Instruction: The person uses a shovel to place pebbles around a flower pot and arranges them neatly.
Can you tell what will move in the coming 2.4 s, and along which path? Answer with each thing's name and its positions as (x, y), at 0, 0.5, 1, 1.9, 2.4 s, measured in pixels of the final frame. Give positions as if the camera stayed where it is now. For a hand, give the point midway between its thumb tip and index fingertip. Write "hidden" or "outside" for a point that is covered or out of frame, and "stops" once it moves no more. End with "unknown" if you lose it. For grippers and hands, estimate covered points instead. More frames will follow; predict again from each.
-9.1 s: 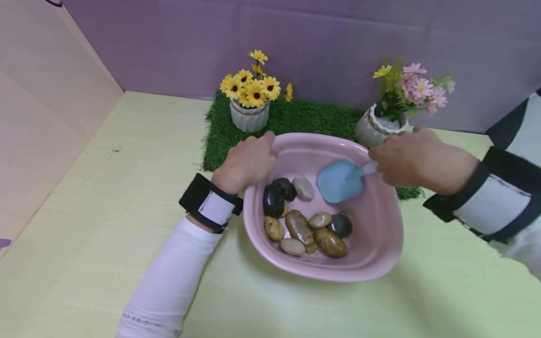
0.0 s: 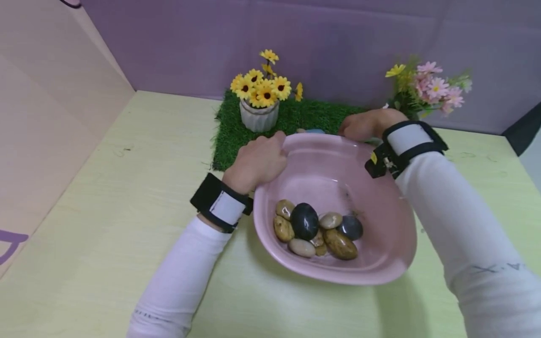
light blue plastic shovel: hidden hidden (311, 131) (317, 125) (353, 98)

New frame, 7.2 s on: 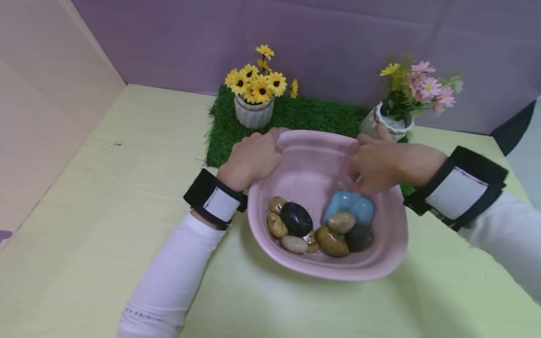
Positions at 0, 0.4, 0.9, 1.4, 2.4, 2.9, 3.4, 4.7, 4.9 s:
light blue plastic shovel: (351, 206) (352, 208) (355, 208) (355, 219) (334, 221) (329, 221) (327, 218) (337, 147) (337, 140)
round beige pebble: (341, 223) (337, 227) (339, 227) (336, 241) (312, 239) (305, 237) (303, 231) (310, 153) (311, 147)
round dark gray pebble: (359, 238) (356, 239) (360, 240) (362, 248) (337, 250) (330, 247) (329, 240) (336, 168) (337, 163)
right hand: (356, 188) (361, 189) (362, 188) (362, 203) (347, 206) (345, 208) (341, 207) (356, 143) (358, 137)

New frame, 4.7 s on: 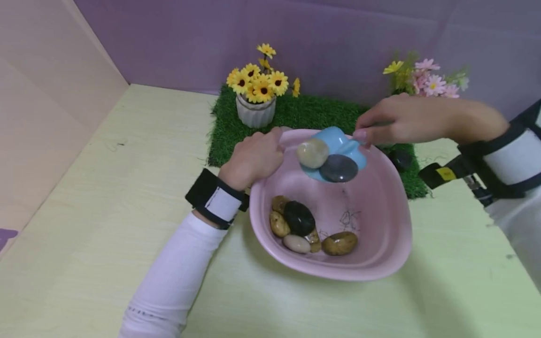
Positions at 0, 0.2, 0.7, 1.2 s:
light blue plastic shovel: (340, 146) (340, 140) (334, 117) (331, 104)
round beige pebble: (312, 153) (313, 146) (304, 118) (304, 98)
round dark gray pebble: (338, 168) (339, 162) (329, 134) (323, 117)
right hand: (359, 143) (360, 136) (353, 116) (350, 105)

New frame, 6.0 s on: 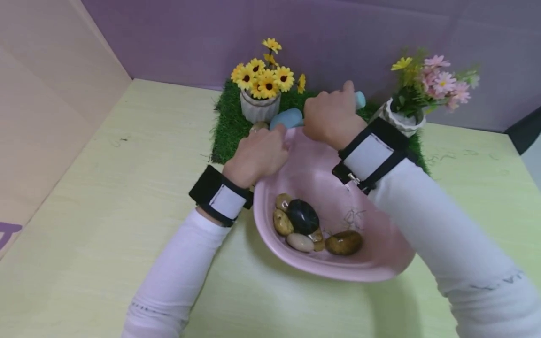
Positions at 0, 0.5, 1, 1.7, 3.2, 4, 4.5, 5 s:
light blue plastic shovel: (289, 118) (305, 99) (328, 68) (337, 151) (340, 210) (334, 199) (331, 211) (325, 211)
large glossy black pebble: (303, 216) (303, 216) (303, 216) (303, 216) (303, 216) (289, 200) (291, 194) (296, 181)
long amber pebble: (316, 235) (316, 235) (316, 235) (316, 235) (316, 235) (308, 218) stops
right hand: (317, 125) (336, 101) (367, 55) (363, 134) (360, 192) (365, 177) (354, 197) (347, 199)

